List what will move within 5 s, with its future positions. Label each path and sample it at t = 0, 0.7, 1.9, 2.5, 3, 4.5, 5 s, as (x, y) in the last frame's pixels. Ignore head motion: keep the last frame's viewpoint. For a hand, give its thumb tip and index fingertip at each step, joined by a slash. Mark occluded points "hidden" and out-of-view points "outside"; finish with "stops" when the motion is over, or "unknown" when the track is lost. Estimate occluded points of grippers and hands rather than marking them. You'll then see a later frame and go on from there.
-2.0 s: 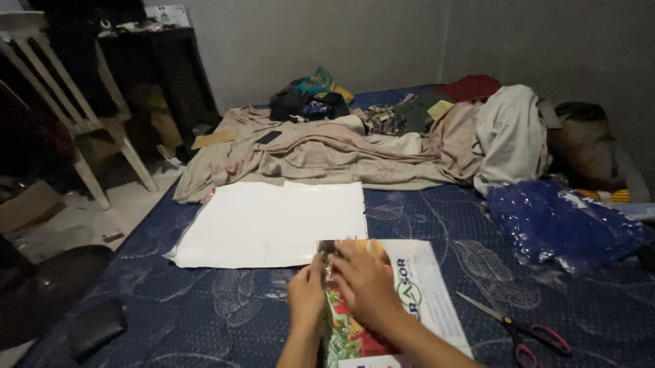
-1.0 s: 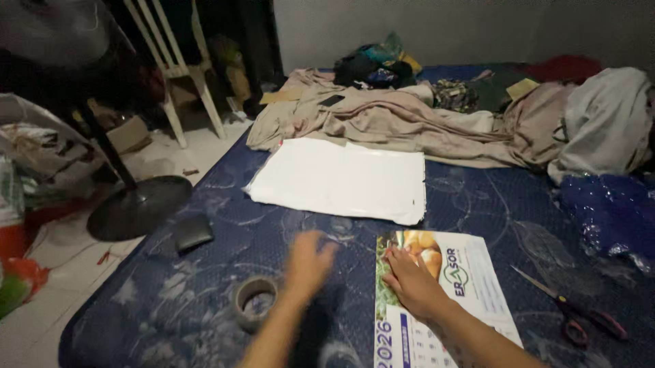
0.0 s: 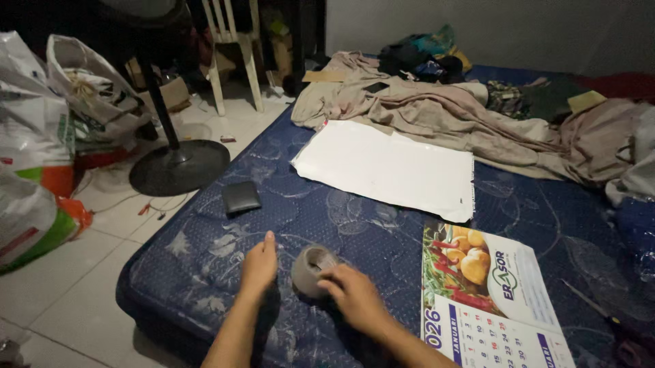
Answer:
roll of clear tape: (313, 272) (344, 271) (346, 267) (364, 267) stops
red and black scissors: (614, 322) (614, 322) (614, 322) (614, 322) (614, 322) (626, 300) (461, 259)
left hand: (271, 235)/(274, 251) (324, 232)/(329, 244) (345, 238)/(347, 229) (377, 238)/(379, 232) (379, 237)/(383, 234) (378, 234)/(381, 229) (384, 230)/(387, 228)
right hand: (323, 285)/(323, 277) (363, 292)/(359, 282) (361, 278)/(360, 276) (370, 260)/(373, 266) (367, 266)/(369, 263) (622, 328)/(614, 291) (456, 276)/(433, 241)

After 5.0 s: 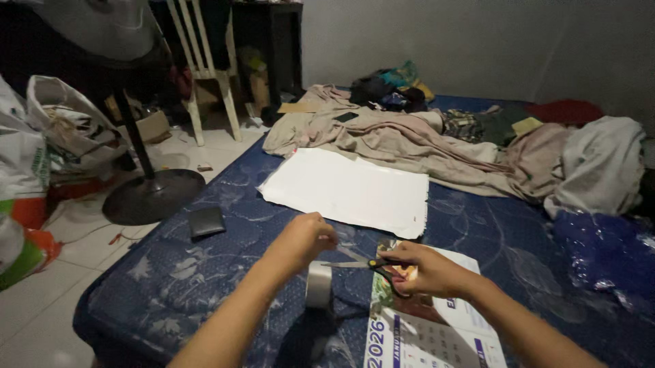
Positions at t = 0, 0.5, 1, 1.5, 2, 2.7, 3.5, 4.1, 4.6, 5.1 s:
folded printed calendar sheet: (430, 319) (430, 319) (430, 319) (430, 319) (430, 319) (430, 319) (430, 319) (430, 319) (433, 306) (440, 305)
red and black scissors: (374, 265) (350, 259) (354, 254) (539, 309) (559, 330) stops
strip of clear tape: hidden hidden (336, 231) (352, 227) (402, 280) (378, 293) hidden hidden hidden hidden
left hand: (331, 246)/(333, 244) (332, 245)/(334, 242) (333, 219)/(336, 217) (355, 215)/(355, 208) (404, 276)/(395, 270) (371, 285)/(366, 283) (371, 295)/(365, 293) (370, 291)/(364, 290) (366, 291)/(364, 290) (388, 292)/(396, 291)
right hand: (399, 287)/(378, 256) (374, 274)/(353, 252) (377, 268)/(357, 249) (544, 326)/(549, 309) (483, 300)/(487, 302) (385, 293)/(385, 299) (379, 321)/(393, 306) (376, 363)/(381, 338) (373, 320)/(379, 300) (391, 309)/(392, 297)

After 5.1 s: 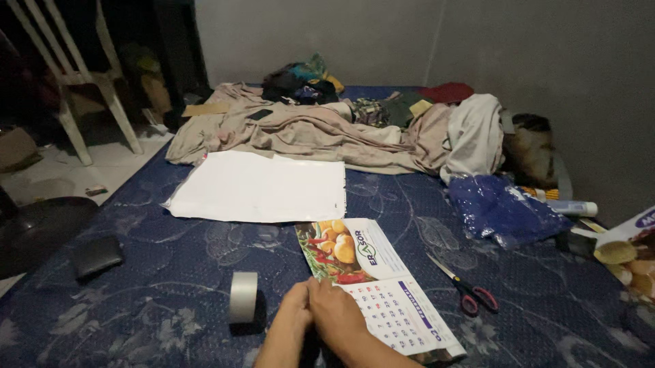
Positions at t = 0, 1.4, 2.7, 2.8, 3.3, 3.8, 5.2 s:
folded printed calendar sheet: (363, 283) (375, 296) (379, 275) (378, 273) (378, 274) (382, 273) (384, 269)
left hand: (320, 282)/(327, 279) (318, 279)/(314, 285) (345, 302)/(344, 288) (345, 304)/(344, 289) outside/(390, 330) (366, 314)/(364, 316) (406, 307)/(391, 310)
right hand: (320, 299)/(319, 288) (328, 327)/(333, 313) (410, 341)/(403, 299) outside/(401, 309) outside/(403, 324) (439, 339)/(423, 313) (435, 312)/(443, 288)

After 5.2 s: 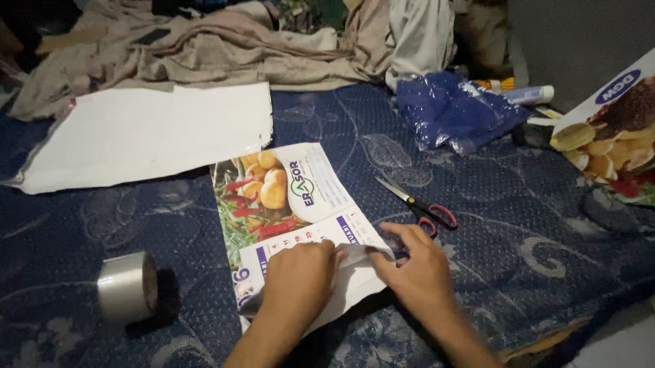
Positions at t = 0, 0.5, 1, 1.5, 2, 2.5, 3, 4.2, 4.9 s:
folded printed calendar sheet: (294, 227) (288, 226) (291, 212) (297, 226) (288, 229) (295, 238) (292, 235) (278, 229) (275, 235)
left hand: (342, 258)/(326, 264) (352, 250)/(343, 250) (344, 250)/(352, 242) (370, 257)/(365, 251) (361, 257)/(373, 247) (361, 258)/(357, 263) (377, 275)/(369, 252) (337, 253)/(344, 233) (341, 254)/(356, 227)
right hand: (376, 257)/(385, 225) (375, 269)/(396, 238) (365, 287)/(371, 246) (392, 270)/(393, 245) (382, 281)/(386, 246) (380, 275)/(387, 240) (372, 279)/(379, 240) (358, 257)/(363, 217) (370, 274)/(369, 255)

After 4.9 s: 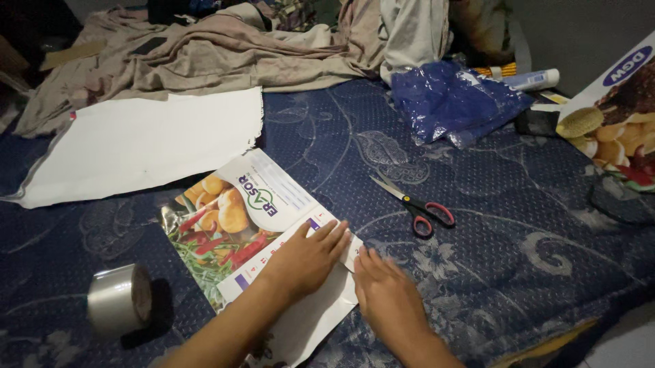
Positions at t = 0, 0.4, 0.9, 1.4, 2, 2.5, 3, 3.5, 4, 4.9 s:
left hand: (329, 260)/(345, 231) (327, 264)/(334, 252) (328, 277)/(346, 242) (339, 292)/(341, 256) (346, 284)/(335, 248) (344, 278)/(337, 246) (342, 277)/(336, 247) (340, 273)/(332, 243) (331, 278)/(314, 238) (345, 289)/(330, 246)
right hand: (359, 281)/(359, 260) (349, 280)/(360, 258) (351, 280)/(358, 256) (347, 286)/(354, 256) (355, 252)/(352, 241) (357, 273)/(360, 246) (355, 277)/(363, 250) (355, 280)/(361, 250) (330, 269)/(320, 239) (346, 273)/(362, 276)

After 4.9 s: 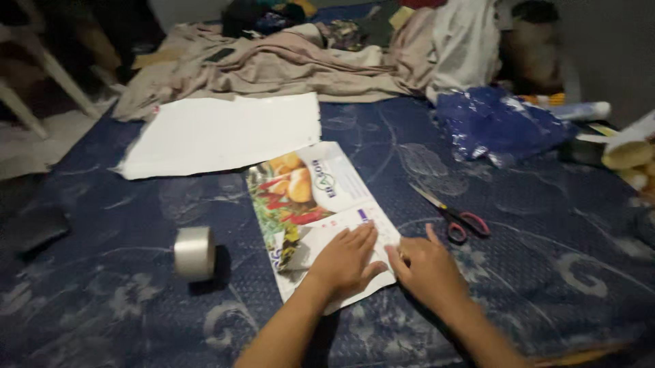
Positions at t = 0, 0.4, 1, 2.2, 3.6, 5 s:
folded printed calendar sheet: (319, 222) (314, 221) (315, 218) (307, 219) (300, 220) (297, 212)
left hand: (384, 268)/(373, 231) (288, 247)/(279, 231) (283, 254)/(273, 250) (285, 275)/(280, 264) (290, 263)/(289, 256) (274, 302)/(275, 281)
right hand: (388, 253)/(400, 259) (364, 245)/(362, 240) (367, 244)/(365, 238) (302, 258)/(297, 249) (308, 275)/(304, 265) (301, 265)/(295, 254)

